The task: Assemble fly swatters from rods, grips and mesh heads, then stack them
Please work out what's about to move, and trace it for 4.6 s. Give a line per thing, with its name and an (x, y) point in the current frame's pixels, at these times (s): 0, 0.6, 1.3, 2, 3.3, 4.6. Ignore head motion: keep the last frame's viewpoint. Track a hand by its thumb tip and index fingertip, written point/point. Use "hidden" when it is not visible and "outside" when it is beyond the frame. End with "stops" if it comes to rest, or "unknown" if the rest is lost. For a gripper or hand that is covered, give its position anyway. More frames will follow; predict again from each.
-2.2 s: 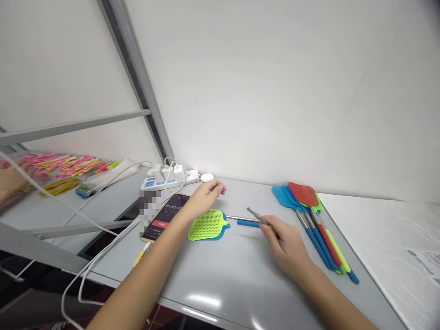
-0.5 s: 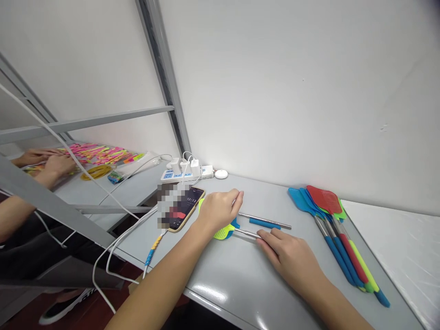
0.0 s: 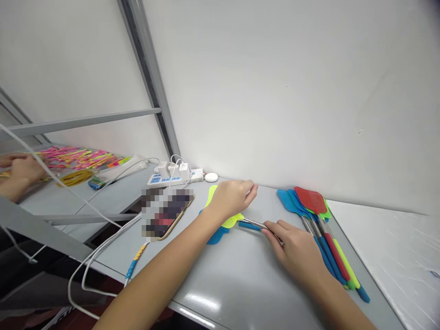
neon yellow mesh swatter head: (223, 207) (237, 200) (248, 203) (245, 186) (252, 193) (244, 182)
telescopic rod with neon yellow grip: (272, 232) (277, 222) (284, 227) (290, 222) (282, 249) (272, 223)
left hand: (255, 186)/(250, 190) (244, 198)/(245, 196) (257, 205)/(257, 202) (262, 208)/(257, 201) (270, 215)/(274, 217) (265, 210)/(271, 214)
right hand: (267, 231)/(264, 229) (277, 223)/(274, 221) (283, 226)/(291, 240) (279, 218)/(280, 219) (269, 221)/(265, 234) (268, 225)/(266, 234)

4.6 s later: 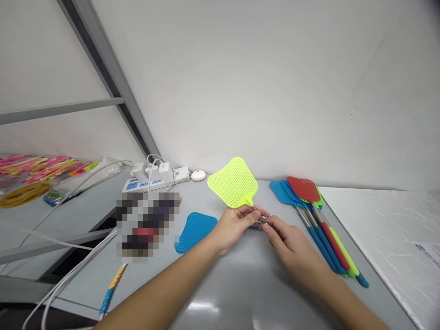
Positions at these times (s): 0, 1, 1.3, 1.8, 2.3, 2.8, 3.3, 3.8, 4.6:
neon yellow mesh swatter head: (233, 182) (168, 201) (161, 188) (92, 186) (93, 170) (83, 178) (74, 185) (58, 148) (58, 159)
telescopic rod with neon yellow grip: (268, 225) (260, 226) (260, 212) (229, 216) (241, 209) (248, 217) (245, 221) (243, 201) (233, 210)
left hand: (260, 211)/(266, 214) (265, 217)/(258, 237) (240, 194)/(233, 216) (245, 204)/(240, 225) (242, 199)/(233, 221) (253, 203)/(247, 230) (255, 207)/(244, 232) (225, 184)/(222, 209) (245, 198)/(235, 223)
right hand: (264, 227)/(263, 236) (266, 231)/(265, 236) (281, 219)/(285, 228) (272, 228)/(273, 233) (297, 229)/(305, 236) (296, 233)/(305, 237) (285, 233)/(298, 238) (332, 228)/(343, 237) (323, 238)/(338, 248)

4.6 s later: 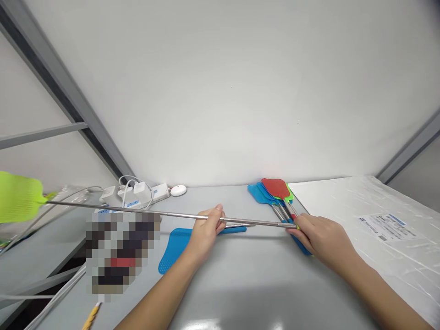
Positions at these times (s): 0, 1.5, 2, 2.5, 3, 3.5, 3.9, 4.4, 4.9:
neon yellow mesh swatter head: (17, 197) (76, 203) (167, 200) (194, 211) (186, 198) (274, 172) (272, 188) (276, 187) (269, 189)
telescopic rod with neon yellow grip: (213, 218) (225, 223) (247, 224) (231, 227) (230, 220) (310, 219) (297, 220) (287, 214) (288, 223)
left hand: (222, 205)/(216, 230) (109, 206)/(135, 204) (182, 201)/(196, 208) (214, 215)/(236, 224) (210, 206)/(225, 203) (235, 213)/(242, 221) (233, 213)/(239, 222) (232, 212)/(238, 223) (229, 212)/(236, 223)
right hand: (291, 229)/(304, 235) (280, 236)/(292, 237) (273, 236)/(290, 241) (232, 229)/(237, 231) (239, 221)/(240, 226) (305, 216)/(304, 218) (298, 221)/(294, 215) (292, 225)/(283, 211) (293, 229)/(287, 216)

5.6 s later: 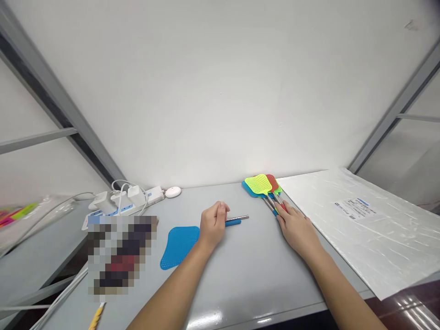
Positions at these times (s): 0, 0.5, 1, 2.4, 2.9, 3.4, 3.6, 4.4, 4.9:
blue mesh swatter head: (180, 246) (180, 246) (180, 246) (219, 226) (225, 205) (219, 206) stops
silver metal rod: (230, 218) (230, 218) (230, 218) (251, 201) (250, 195) (251, 199) (254, 201) (266, 199) (278, 190)
blue handle grip: (232, 223) (232, 223) (232, 223) (255, 210) (253, 204) (250, 213) (252, 213) (250, 217) (249, 217)
left hand: (223, 205)/(229, 214) (222, 205)/(228, 214) (212, 204)/(211, 211) (222, 213)/(223, 218) (235, 207)/(237, 207) (245, 216)/(247, 209) (241, 216)/(243, 208) (250, 225)/(245, 228) (251, 225)/(244, 228)
right hand: (281, 215)/(276, 203) (280, 215)/(283, 200) (246, 225)/(242, 216) (247, 209)/(245, 208) (245, 202)/(244, 202) (242, 210)/(245, 207) (243, 208)/(248, 207) (270, 191)/(260, 198) (285, 181)/(275, 187)

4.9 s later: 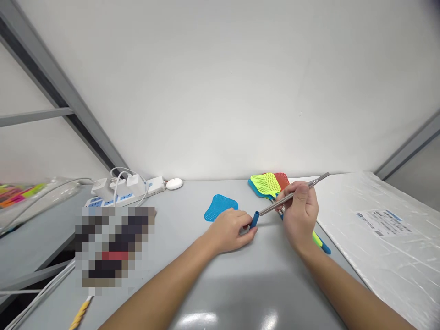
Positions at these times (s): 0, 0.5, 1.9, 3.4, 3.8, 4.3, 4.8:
silver metal rod: (292, 194) (291, 194) (261, 203) (243, 204) (241, 204) (212, 205) (211, 203)
blue handle grip: (254, 221) (250, 223) (249, 226) hidden hidden (230, 219) (227, 220)
left hand: (255, 230)/(247, 232) (249, 229)/(243, 233) (243, 216)/(248, 217) (247, 203)/(257, 216) (246, 204)/(255, 220) (199, 191)/(209, 198) (203, 191)/(212, 200)
right hand: (304, 185)/(290, 191) (301, 184)/(288, 190) (251, 209)/(251, 215) (242, 229)/(240, 231) (241, 235)/(236, 230) (237, 233)/(247, 239) (233, 230)/(249, 240)

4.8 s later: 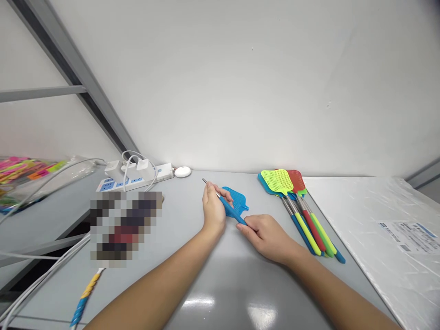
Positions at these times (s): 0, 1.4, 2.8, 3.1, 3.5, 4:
blue mesh swatter head: (234, 201) (244, 229) (280, 193) (282, 195) (282, 197) (282, 199)
silver metal rod: (219, 195) (224, 195) (239, 214) (243, 213) stops
blue handle grip: (234, 214) (212, 215) (215, 228) stops
left hand: (211, 181)/(219, 191) (233, 185)/(238, 196) (248, 211)/(261, 218) (250, 214)/(263, 219) (250, 215)/(263, 220) (251, 217)/(264, 224)
right hand: (240, 225)/(255, 238) (249, 220)/(259, 225) (281, 191)/(277, 186) (283, 193)/(277, 189) (283, 195)/(277, 191) (282, 196)/(276, 193)

